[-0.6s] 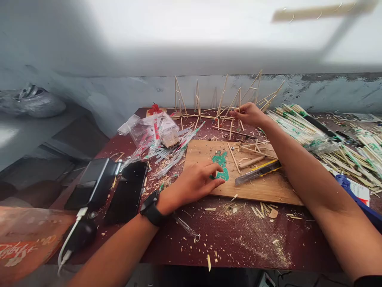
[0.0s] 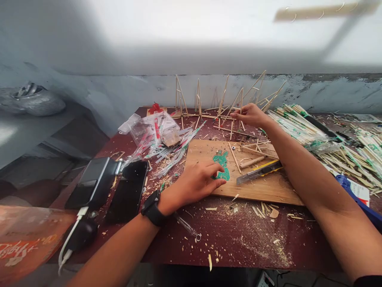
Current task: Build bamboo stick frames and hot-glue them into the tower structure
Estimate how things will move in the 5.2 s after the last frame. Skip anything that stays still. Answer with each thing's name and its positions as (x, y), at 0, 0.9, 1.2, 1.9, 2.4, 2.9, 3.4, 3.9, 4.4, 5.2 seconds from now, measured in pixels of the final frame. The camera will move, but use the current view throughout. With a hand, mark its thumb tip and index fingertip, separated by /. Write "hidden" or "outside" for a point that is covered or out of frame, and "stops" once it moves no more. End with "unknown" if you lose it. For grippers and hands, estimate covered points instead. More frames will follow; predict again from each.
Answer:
A-shaped bamboo stick frame: (257, 149) (257, 149) (257, 149) (257, 149) (257, 149) (257, 149) (257, 149) (257, 142) (305, 110) (229, 163)
triangular bamboo tower frame: (238, 108) (233, 117) stops
left hand: (223, 181)/(222, 176) (224, 181)/(223, 177) (224, 181)/(223, 177) (224, 181)/(223, 177) (224, 179)/(224, 176) (223, 178)/(223, 174) (226, 179)/(225, 176) (228, 182)/(226, 179) (220, 167)/(220, 164) (229, 164)/(218, 161)
right hand: (225, 115)/(242, 120) (255, 137)/(254, 138) (252, 155)/(251, 158) (251, 154)/(254, 161) (253, 154)/(254, 160) (252, 153)/(252, 159) (253, 149)/(251, 153) (260, 148)/(262, 153) (317, 114)/(307, 119) (233, 159)/(228, 161)

